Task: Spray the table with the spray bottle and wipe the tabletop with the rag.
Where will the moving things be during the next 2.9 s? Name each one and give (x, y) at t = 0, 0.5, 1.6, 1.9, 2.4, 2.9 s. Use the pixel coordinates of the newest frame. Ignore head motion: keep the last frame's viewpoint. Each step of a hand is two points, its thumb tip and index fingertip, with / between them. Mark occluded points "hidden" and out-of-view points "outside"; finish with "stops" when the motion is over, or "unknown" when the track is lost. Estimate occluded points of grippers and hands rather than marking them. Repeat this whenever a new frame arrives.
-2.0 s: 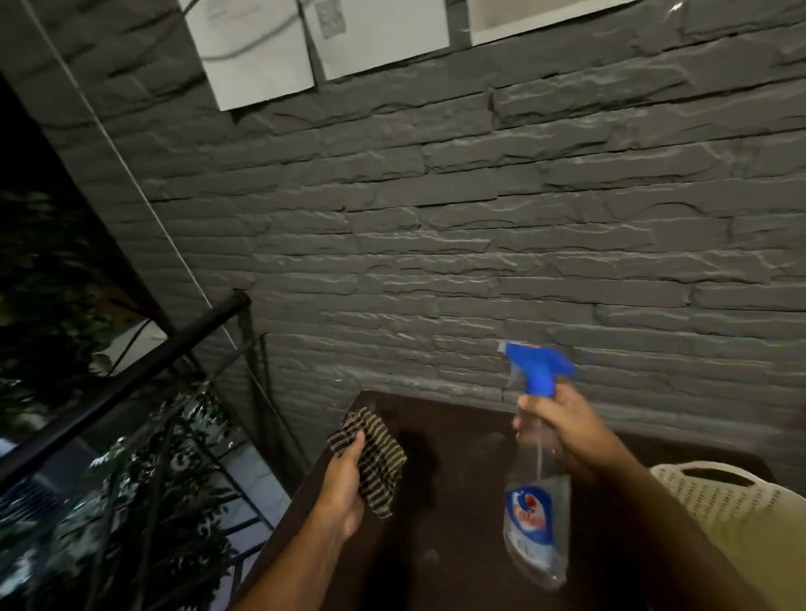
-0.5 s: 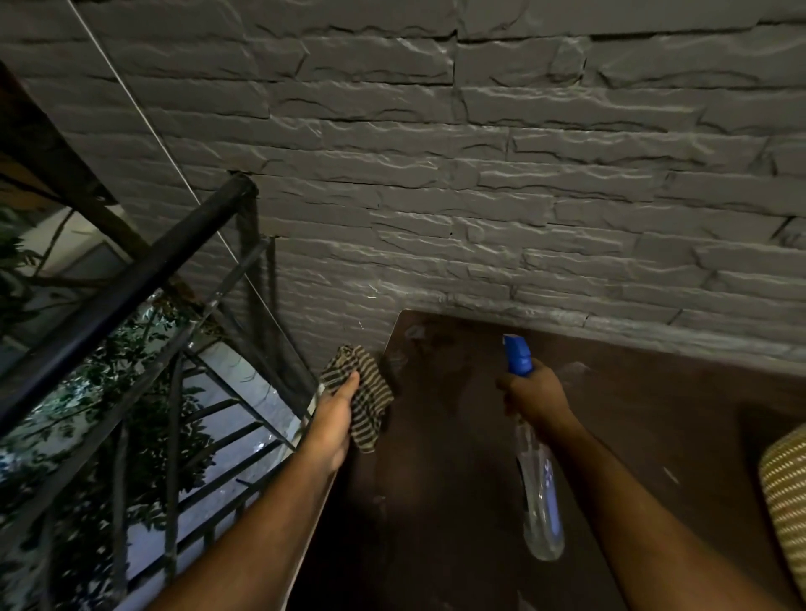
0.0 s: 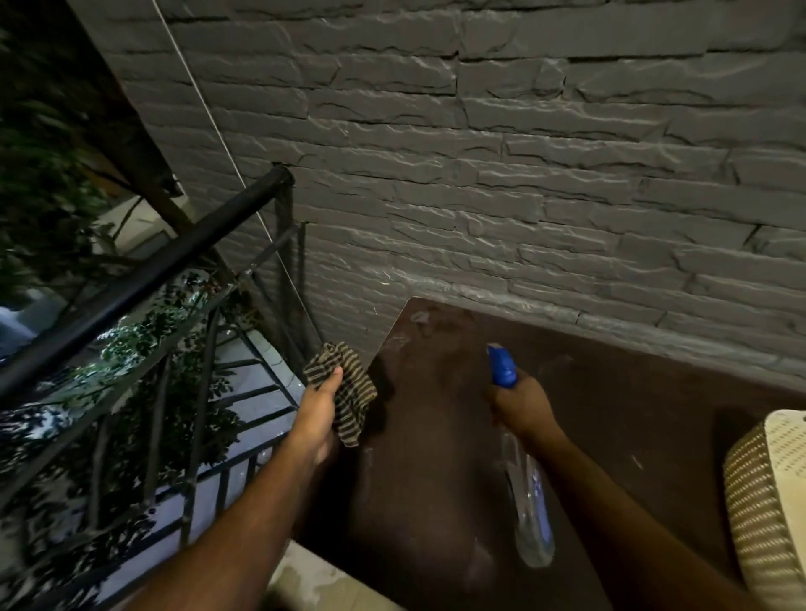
clear spray bottle with blue nozzle: (521, 459) (561, 537) outside outside outside outside
dark checkered rag: (344, 389) (314, 451) (204, 592) (230, 604) (209, 596) (201, 575)
left hand: (340, 371)/(352, 373) (307, 424)/(327, 417) (196, 569)/(229, 543) (217, 581)/(247, 549) (192, 578)/(221, 544) (188, 558)/(217, 534)
right hand: (489, 396)/(492, 383) (507, 462)/(511, 457) outside outside outside outside

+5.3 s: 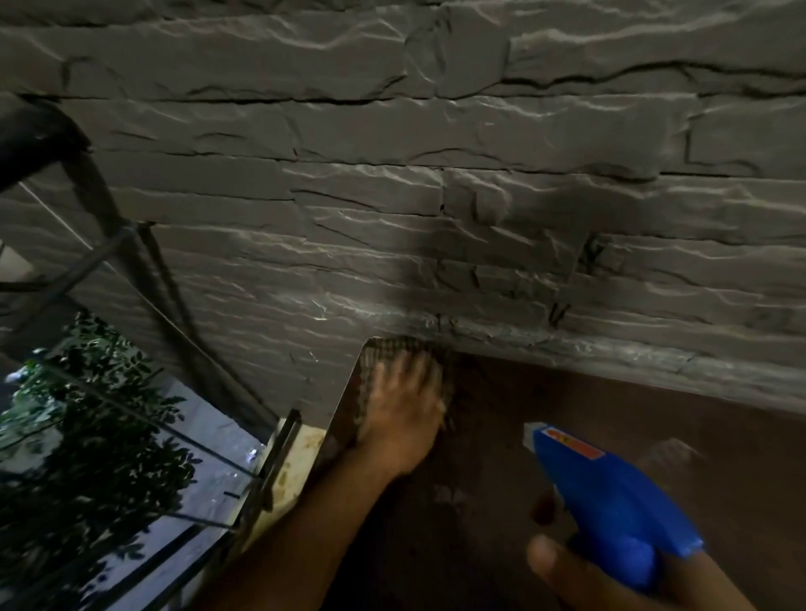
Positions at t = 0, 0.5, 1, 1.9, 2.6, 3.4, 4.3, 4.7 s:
dark checkered rag: hidden hidden hidden (375, 460) (395, 477) (396, 535) outside outside

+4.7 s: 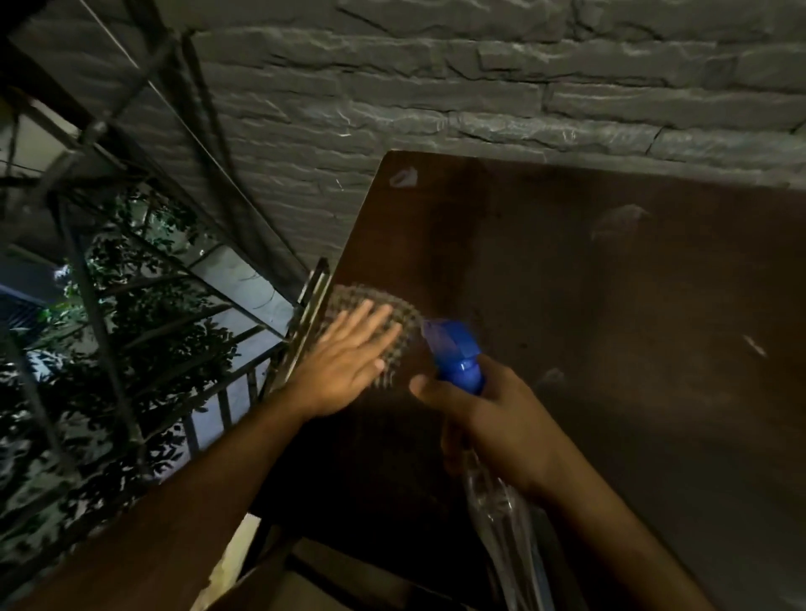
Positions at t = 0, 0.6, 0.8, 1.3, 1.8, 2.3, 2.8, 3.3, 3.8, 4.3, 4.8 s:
clear spray bottle with blue nozzle: (487, 472) (475, 510) (475, 537) (463, 569) (451, 605) outside outside outside outside outside outside
dark checkered rag: (368, 331) (338, 299) (374, 331) (350, 412) (316, 429) (281, 445) (291, 452) (291, 432) (293, 439) (310, 411) (322, 396)
left hand: (376, 345)/(384, 308) (362, 307)/(358, 273) (386, 367)/(393, 326) (366, 449)/(377, 400) (332, 451)/(334, 400) (303, 468)/(298, 415) (319, 460)/(309, 409) (327, 442)/(314, 395) (336, 452)/(325, 401) (345, 426)/(330, 380) (365, 418)/(351, 372)
right hand: (409, 385)/(425, 385) (405, 430)/(422, 426) (401, 450)/(417, 446) (374, 480)/(392, 466) (356, 520)/(373, 501) (344, 556)/(369, 552) (369, 570)/(388, 548) (407, 572)/(432, 577) (440, 569)/(462, 574) (464, 572)/(472, 562) (482, 574)/(490, 558)

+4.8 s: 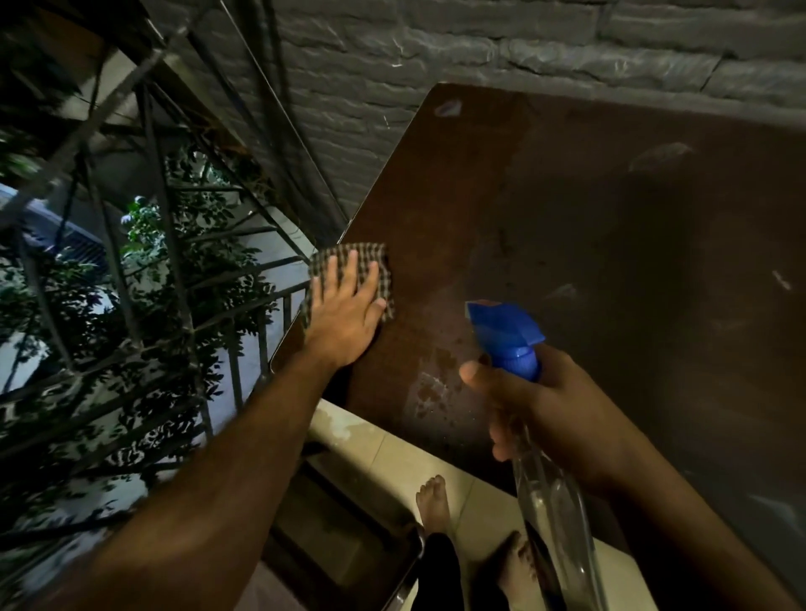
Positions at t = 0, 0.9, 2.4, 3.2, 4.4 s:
clear spray bottle with blue nozzle: (536, 462) (606, 367) (586, 195) (646, 142) (657, 164)
dark checkered rag: (349, 285) (399, 239) (427, 142) (509, 113) (533, 146)
left hand: (385, 308)/(377, 271) (435, 255)/(426, 222) (451, 152)/(452, 124) (550, 134)/(554, 105) (545, 158)/(562, 131)
right hand: (465, 368)/(475, 376) (539, 290)/(543, 304) (550, 145)/(561, 161) (610, 85)/(615, 105) (622, 106)/(631, 129)

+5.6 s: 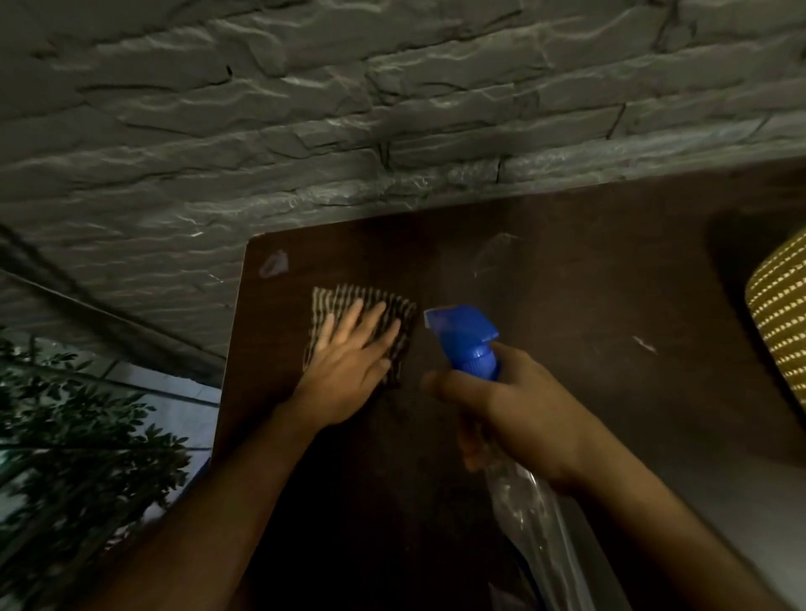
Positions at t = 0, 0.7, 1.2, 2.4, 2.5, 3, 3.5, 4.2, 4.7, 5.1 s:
clear spray bottle with blue nozzle: (508, 469) (504, 462) (511, 482) outside outside outside outside outside outside outside
dark checkered rag: (359, 333) (304, 287) (315, 300) (309, 390) (310, 374) (328, 404) (355, 488) (282, 507) (278, 533) outside
left hand: (376, 350)/(382, 312) (347, 286)/(335, 257) (365, 322)/(361, 285) (354, 386)/(336, 348) (359, 375)/(341, 337) (375, 433)/(373, 386) (395, 506)/(395, 448) (331, 505)/(317, 454) (326, 531)/(307, 479) outside/(326, 550)
right hand: (424, 376)/(446, 383) (414, 359)/(438, 358) (429, 383)/(449, 386) (493, 536)/(494, 504) (475, 536)/(482, 509) (444, 561)/(469, 554) outside outside outside outside

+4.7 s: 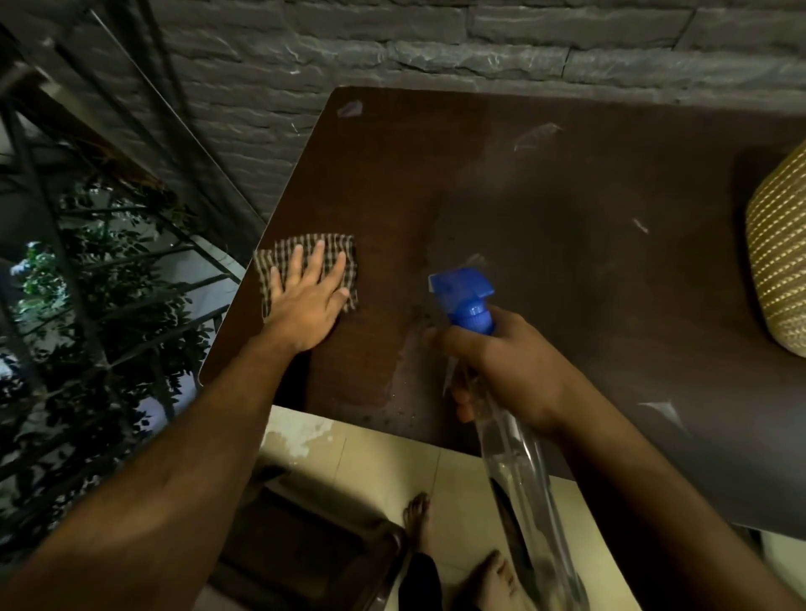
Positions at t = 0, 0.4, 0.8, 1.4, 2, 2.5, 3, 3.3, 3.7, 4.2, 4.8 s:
clear spray bottle with blue nozzle: (508, 441) (510, 463) (520, 482) (546, 488) (544, 479) (556, 466) (572, 435) (575, 432) (526, 363) (522, 257) (528, 136)
dark checkered rag: (307, 275) (308, 318) (327, 364) (319, 323) (351, 350) (368, 340) (386, 309) (346, 298) (355, 234) (352, 168) (384, 119)
left hand: (342, 285)/(337, 250) (342, 333)/(339, 293) (353, 387)/(359, 342) (362, 336)/(351, 291) (351, 368)/(379, 324) (380, 362)/(396, 320) (412, 320)/(417, 280) (370, 298)/(371, 261) (387, 246)/(388, 213) (374, 169)/(372, 145) (407, 113)/(404, 92)
right hand: (431, 334)/(437, 338) (430, 349)/(440, 356) (434, 371)/(447, 379) (455, 370)/(466, 378) (465, 368)/(472, 373) (476, 350)/(483, 362) (496, 332)/(499, 345) (493, 321)/(496, 336) (456, 268)/(465, 292) (469, 193)/(480, 210) (490, 70)/(504, 86)

